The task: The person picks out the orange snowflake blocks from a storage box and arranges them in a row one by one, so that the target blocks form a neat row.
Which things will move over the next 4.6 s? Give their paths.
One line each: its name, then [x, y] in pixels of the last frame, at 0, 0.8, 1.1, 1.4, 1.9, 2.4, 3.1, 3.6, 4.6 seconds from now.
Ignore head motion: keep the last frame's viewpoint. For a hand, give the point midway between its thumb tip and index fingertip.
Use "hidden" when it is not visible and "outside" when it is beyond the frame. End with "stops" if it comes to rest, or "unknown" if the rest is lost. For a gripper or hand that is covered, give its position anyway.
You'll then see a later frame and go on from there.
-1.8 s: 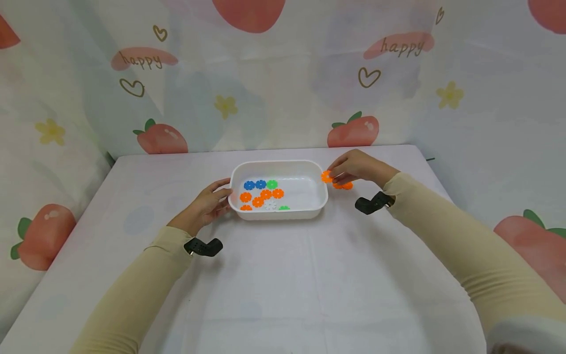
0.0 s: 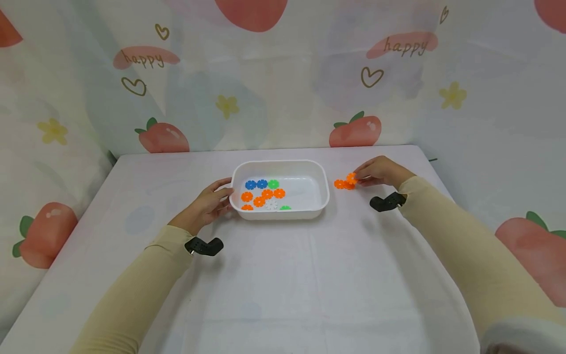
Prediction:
right hand: [364, 175] [367, 179] [367, 181] [368, 181] [370, 180] [365, 177] [339, 175] [320, 180] [299, 187]

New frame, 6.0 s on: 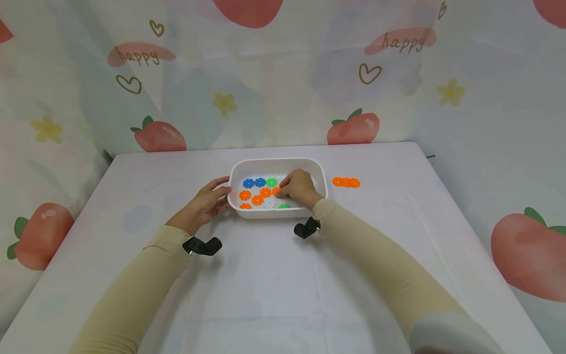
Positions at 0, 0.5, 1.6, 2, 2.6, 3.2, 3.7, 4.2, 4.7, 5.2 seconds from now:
orange snowflake block: [277, 192] [277, 191] [281, 191] [284, 191] [284, 191] [287, 189] [293, 185] [301, 184] [310, 180] [319, 180]
right hand: [288, 191] [289, 191] [292, 189] [295, 189] [297, 190] [298, 187] [305, 183] [313, 180] [322, 177] [331, 176]

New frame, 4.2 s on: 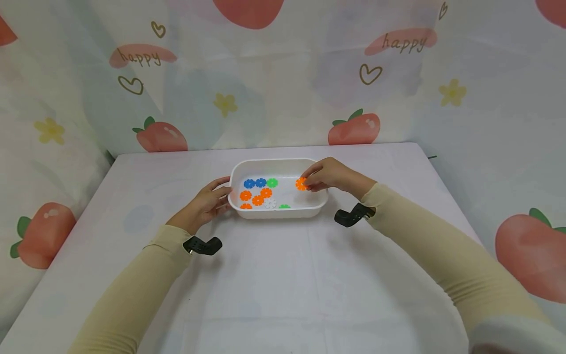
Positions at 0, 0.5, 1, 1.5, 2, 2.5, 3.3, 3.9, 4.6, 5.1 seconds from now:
orange snowflake block: [302, 184] [310, 180] [319, 180] [328, 177] [339, 174] [347, 174] [357, 176] [360, 179] [362, 181] [363, 182]
right hand: [313, 181] [322, 177] [331, 176] [340, 174] [351, 171] [359, 170] [369, 172] [372, 175] [374, 179] [377, 179]

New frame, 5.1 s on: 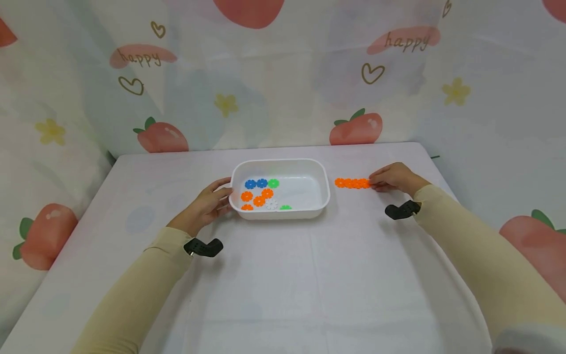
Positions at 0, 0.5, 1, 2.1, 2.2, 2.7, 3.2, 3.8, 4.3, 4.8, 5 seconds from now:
right hand: [379, 179] [371, 172] [345, 171] [305, 181] [302, 181] [290, 184] [281, 188] [278, 188] stops

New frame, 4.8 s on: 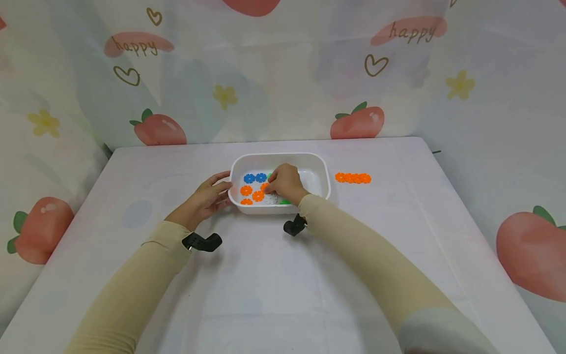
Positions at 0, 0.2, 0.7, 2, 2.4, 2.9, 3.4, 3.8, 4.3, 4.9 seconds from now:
orange snowflake block: [265, 187] [265, 187] [266, 187] [266, 188] [266, 188] [269, 189] [275, 188] [279, 186] [283, 188] [288, 186]
right hand: [276, 185] [276, 186] [276, 186] [276, 188] [278, 187] [280, 186] [286, 186] [290, 184] [294, 186] [299, 183]

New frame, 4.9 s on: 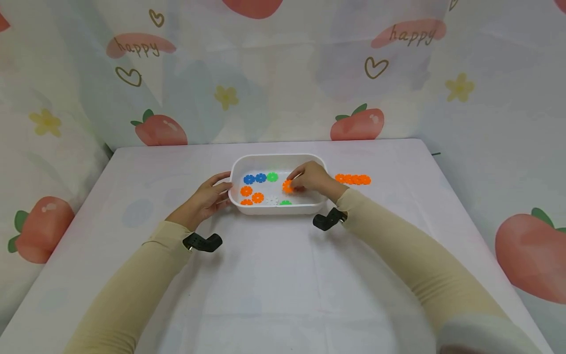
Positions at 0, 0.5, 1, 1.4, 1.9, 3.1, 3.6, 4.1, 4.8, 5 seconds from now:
orange snowflake block: [288, 187] [293, 183] [302, 181] [312, 180] [325, 178] [342, 182] [342, 186] stops
right hand: [299, 183] [304, 180] [315, 179] [324, 177] [338, 175] [354, 180] stops

